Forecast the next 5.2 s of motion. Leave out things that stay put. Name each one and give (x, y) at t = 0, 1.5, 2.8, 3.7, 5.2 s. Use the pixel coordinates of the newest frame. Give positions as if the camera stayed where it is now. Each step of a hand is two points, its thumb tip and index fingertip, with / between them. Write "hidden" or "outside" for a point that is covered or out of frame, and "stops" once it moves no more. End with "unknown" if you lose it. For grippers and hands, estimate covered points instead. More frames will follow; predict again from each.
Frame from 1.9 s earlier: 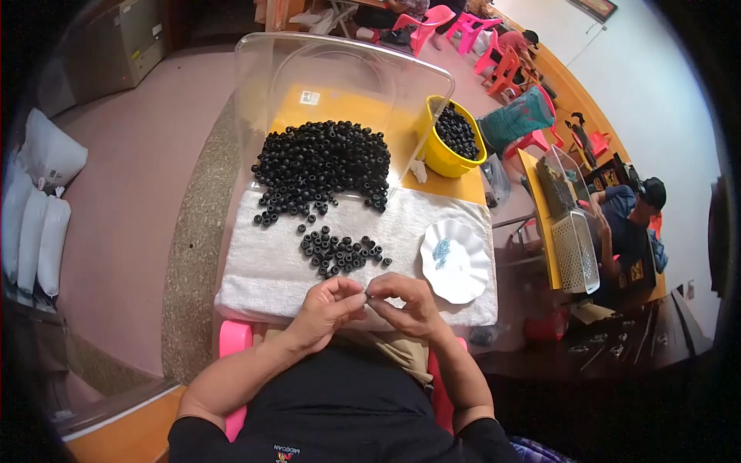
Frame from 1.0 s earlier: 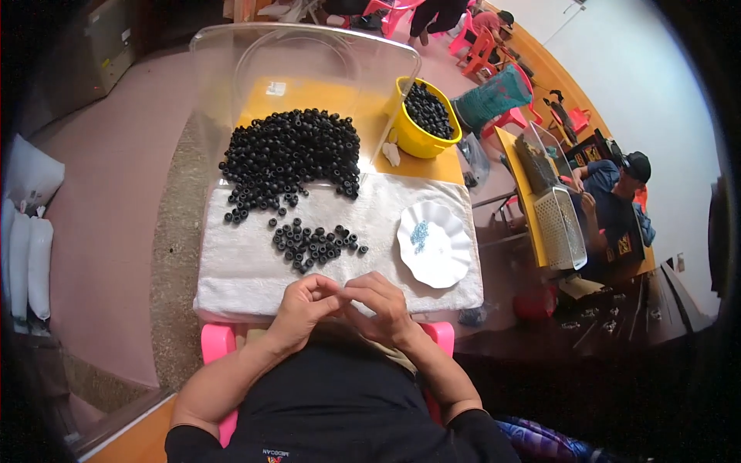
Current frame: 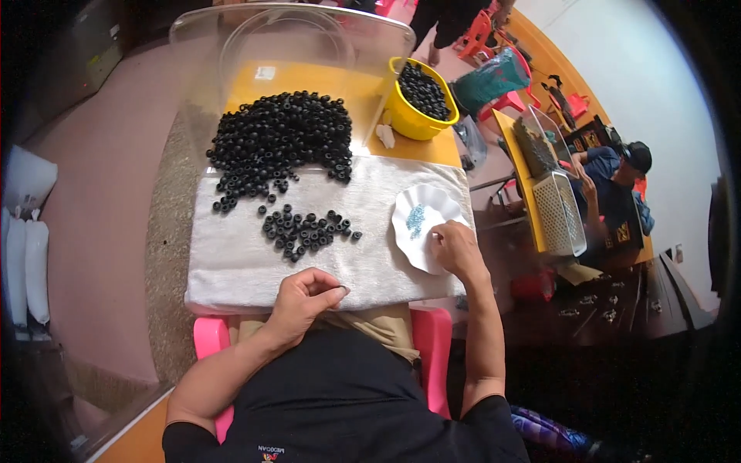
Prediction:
right hand: (439, 238)/(437, 235) (352, 300)/(350, 289) (319, 200)/(314, 193) (345, 273)/(342, 268) (346, 284)/(343, 273)

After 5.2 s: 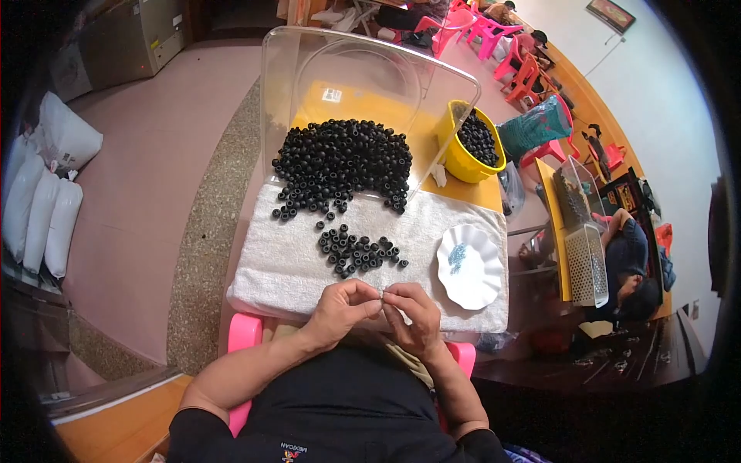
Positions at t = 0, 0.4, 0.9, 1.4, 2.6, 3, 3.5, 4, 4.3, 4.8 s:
small black bead: hidden hidden hidden hidden (383, 225) (382, 292) (378, 298) (378, 305) stops
right hand: (387, 306)/(388, 294) (384, 309)/(389, 292) (382, 311)/(384, 295) (491, 172)/(496, 167) (388, 233)/(391, 223) (382, 301)/(386, 290) (379, 307)/(383, 293) (378, 315)/(381, 301) stops

